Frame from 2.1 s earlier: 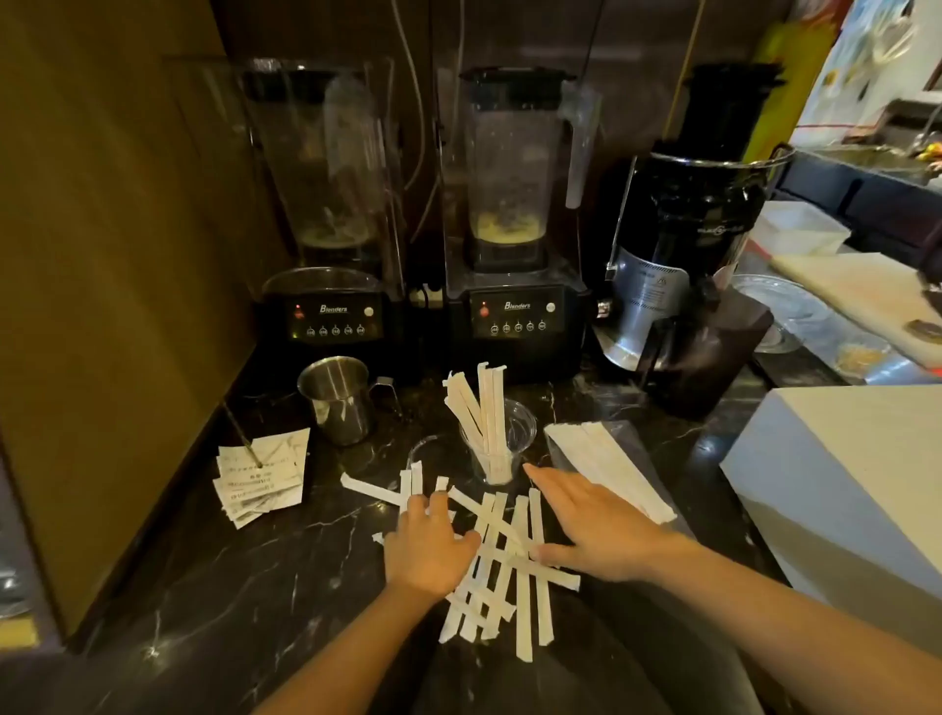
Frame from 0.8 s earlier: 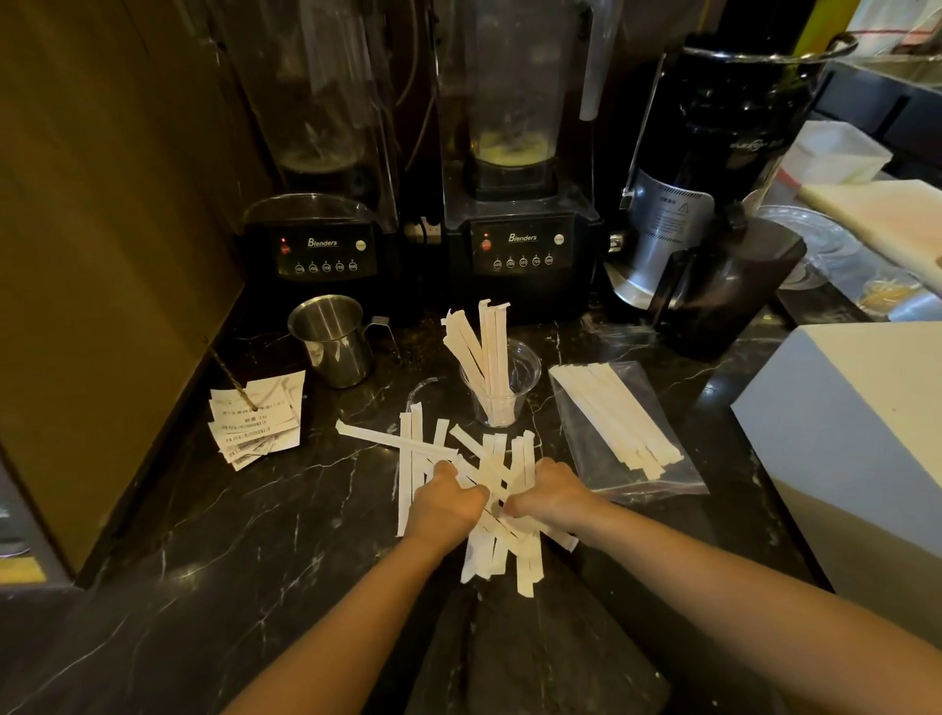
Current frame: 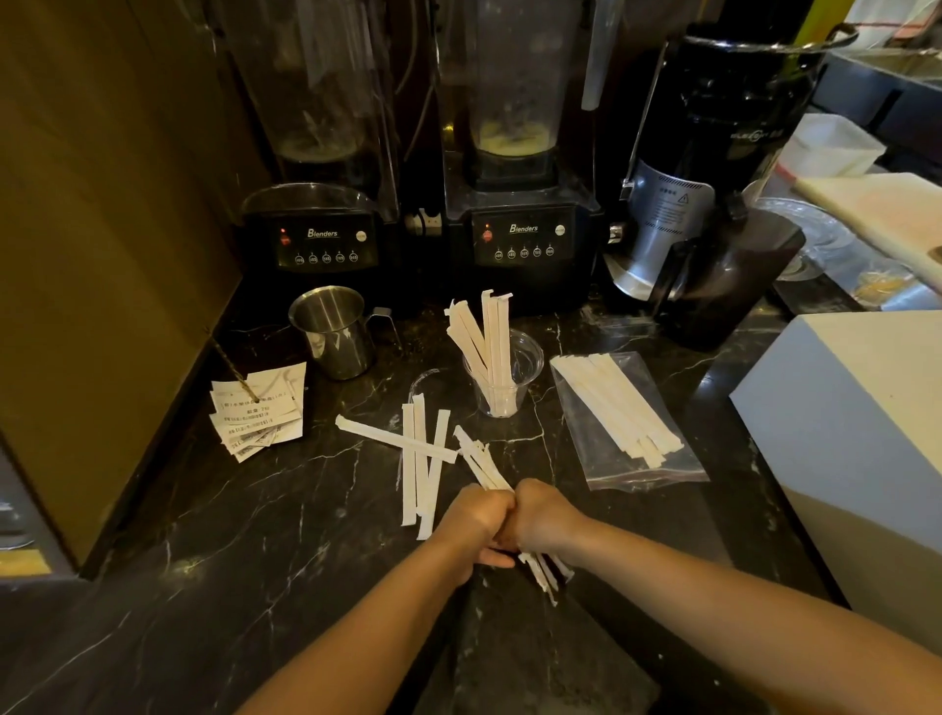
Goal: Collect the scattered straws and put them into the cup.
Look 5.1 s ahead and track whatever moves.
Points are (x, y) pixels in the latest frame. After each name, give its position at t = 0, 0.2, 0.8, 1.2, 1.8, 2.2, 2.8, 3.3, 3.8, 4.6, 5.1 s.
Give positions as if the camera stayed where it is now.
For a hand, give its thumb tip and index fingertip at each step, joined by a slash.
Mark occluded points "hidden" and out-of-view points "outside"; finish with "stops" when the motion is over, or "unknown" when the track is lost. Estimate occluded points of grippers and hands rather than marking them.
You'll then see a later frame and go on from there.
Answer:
large bunch of paper-wrapped straws: (509, 513) (510, 515) (518, 520) (480, 417) (347, 386) (299, 386) (296, 410) (297, 410) (297, 418) (372, 398) (446, 390)
small bunch of paper-wrapped straws: (421, 463) (421, 463) (421, 463) (421, 463) (421, 463) (421, 463) (366, 462) (358, 453) (343, 414) (348, 345) (439, 346)
left hand: (507, 497)/(508, 498) (507, 508)/(509, 508) (519, 514)/(514, 503) (498, 425)/(491, 422) (375, 339)/(391, 382) (322, 327)/(317, 359) (338, 357)/(325, 385) (343, 364)/(322, 391) (337, 370)/(327, 394) (441, 395)/(438, 357) (486, 379)/(495, 342)
right hand: (490, 530)/(497, 531) (495, 529)/(504, 523) (498, 535)/(500, 533) (462, 429)/(439, 426) (340, 414)/(340, 427) (330, 461)/(349, 418) (385, 448)/(453, 415) (398, 451)/(419, 425) (411, 438)/(418, 423) (403, 344)/(392, 341) (440, 356)/(458, 330)

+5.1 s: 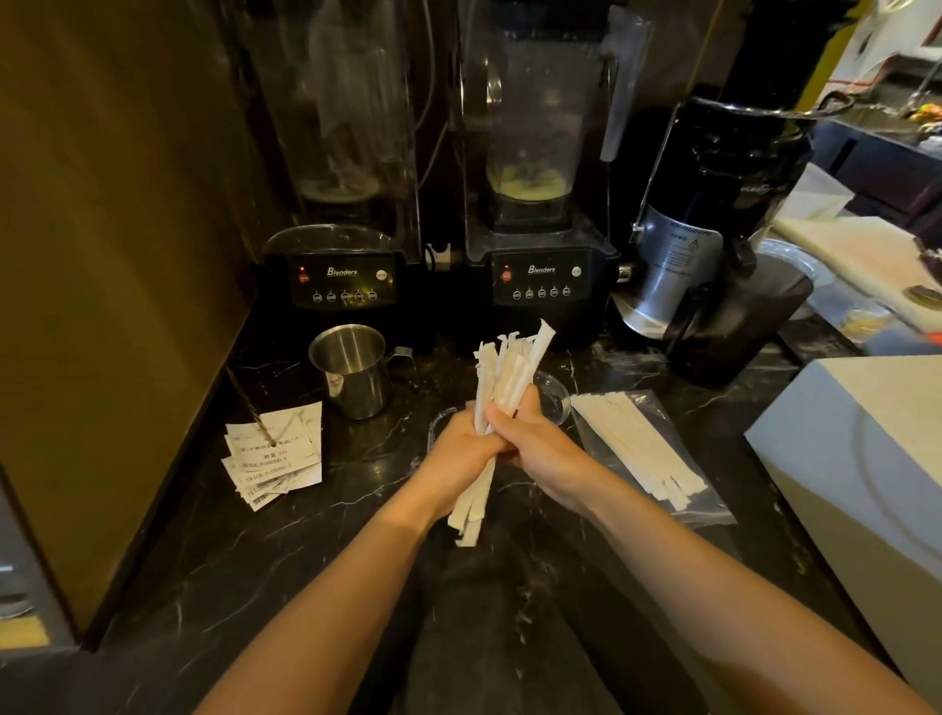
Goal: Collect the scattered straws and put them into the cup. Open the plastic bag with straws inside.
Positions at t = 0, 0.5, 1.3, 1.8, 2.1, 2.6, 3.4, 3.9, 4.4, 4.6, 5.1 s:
large bunch of paper-wrapped straws: (486, 439) (530, 417) (545, 438) (577, 314) (557, 338) (543, 390) (548, 382) stops
small bunch of paper-wrapped straws: (508, 405) (533, 409) (540, 438) (564, 323) (549, 348) hidden hidden hidden hidden hidden hidden
left hand: (522, 426)/(529, 387) (533, 444)/(523, 400) (543, 440)/(560, 425) (571, 318)/(577, 290) (555, 338)/(557, 313) (528, 345)/(529, 316) (610, 334)/(597, 278) (670, 447)/(651, 392) (662, 528)/(661, 480) (658, 537)/(662, 496) (655, 532)/(652, 498)
right hand: (477, 402)/(487, 374) (496, 414)/(494, 385) (510, 413)/(504, 387) (536, 290)/(524, 280) (518, 319)/(508, 306) (523, 344)/(517, 311) (613, 327)/(634, 274) (686, 420)/(714, 382) (684, 489)/(717, 456) (682, 504)/(708, 464) (684, 516)/(706, 496)

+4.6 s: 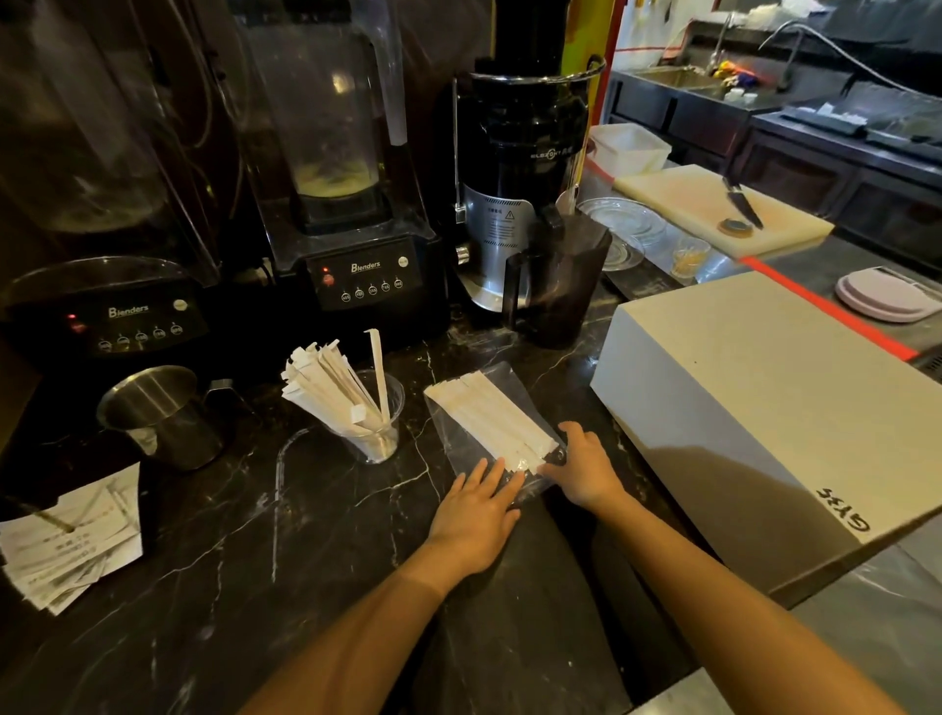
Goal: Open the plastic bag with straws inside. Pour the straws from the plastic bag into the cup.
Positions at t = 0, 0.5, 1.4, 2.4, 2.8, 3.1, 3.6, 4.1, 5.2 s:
clear plastic zip bag: (493, 431) (495, 429) (470, 398) (477, 436) (474, 428) (476, 420) (487, 391) (541, 342) (379, 262)
bundle of white wrapped straws: (490, 420) (494, 423) (452, 423) (478, 455) (473, 436) (476, 425) (474, 401) (532, 365) (347, 247)
left hand: (517, 505)/(520, 463) (515, 501)/(513, 468) (489, 370)/(480, 391) (490, 362)/(496, 388) (452, 362)/(447, 376) (430, 343)/(426, 357) (490, 319)/(479, 333) (490, 356)/(514, 450) (356, 226)/(372, 213)
right hand: (537, 466)/(559, 422) (541, 477)/(558, 452) (486, 351)/(486, 363) (473, 377)/(480, 387) (506, 370)/(516, 384) (545, 365)/(554, 376) (521, 353)/(520, 305) (540, 263)/(523, 278) (413, 264)/(420, 232)

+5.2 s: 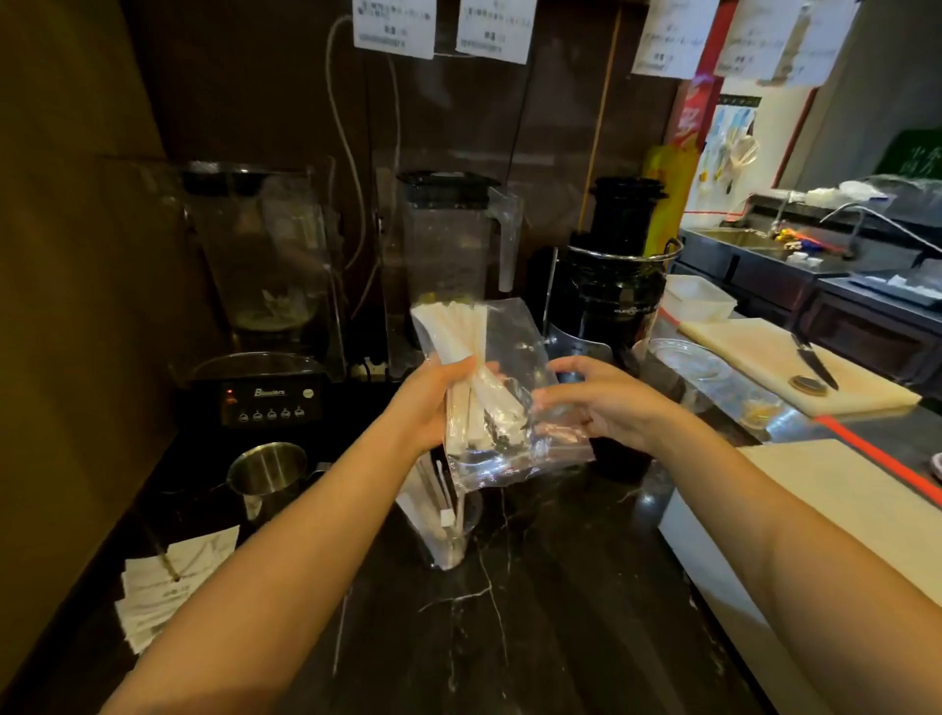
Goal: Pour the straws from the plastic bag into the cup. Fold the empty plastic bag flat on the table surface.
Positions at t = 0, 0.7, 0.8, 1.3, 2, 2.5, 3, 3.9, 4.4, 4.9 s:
clear plastic zip bag: (500, 395) (464, 397) (461, 399) (457, 397) (458, 365) (468, 319) (447, 395) (366, 433) (356, 453) (391, 456)
bundle of white wrapped straws: (471, 376) (449, 397) (450, 407) (445, 468) (453, 468) stops
single paper-wrapped straw: hidden hidden hidden (551, 664) (551, 664) (551, 664) (551, 664) (513, 493) (468, 480) hidden
left hand: (481, 361)/(491, 351) (460, 386)/(465, 362) (458, 390)/(461, 363) (458, 384)/(461, 352) (440, 342)/(452, 328) (437, 287)/(455, 281) (401, 346)/(412, 359) (315, 389)/(329, 403) (308, 407)/(322, 416) (343, 409)/(361, 415)
right hand: (526, 400)/(529, 372) (460, 419)/(471, 388) (458, 422)/(469, 390) (457, 421)/(461, 390) (472, 374)/(482, 346) (529, 389)/(536, 359) (545, 625)/(538, 594) (513, 451)/(512, 464) (478, 459)/(477, 462) (477, 482)/(475, 496)

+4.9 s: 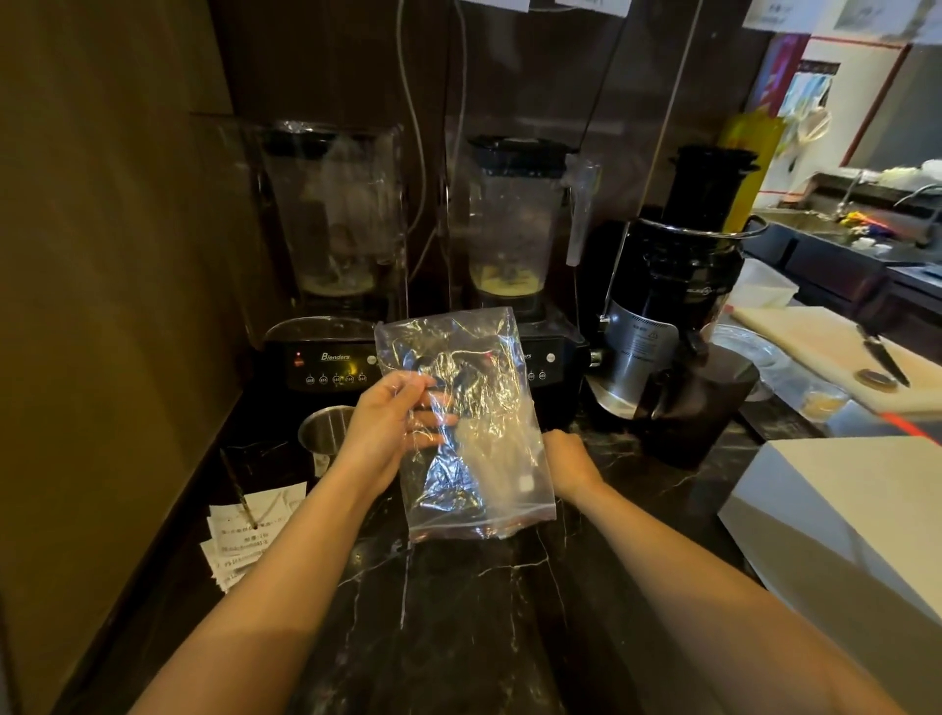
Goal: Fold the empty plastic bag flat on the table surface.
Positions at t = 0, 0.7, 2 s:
clear plastic zip bag: (468, 423) (525, 387) (631, 504)
left hand: (421, 375)/(439, 382) (482, 333)/(499, 341) (623, 547)/(599, 491)
right hand: (539, 455)/(536, 468) (581, 380)/(570, 398) (682, 531)/(664, 523)

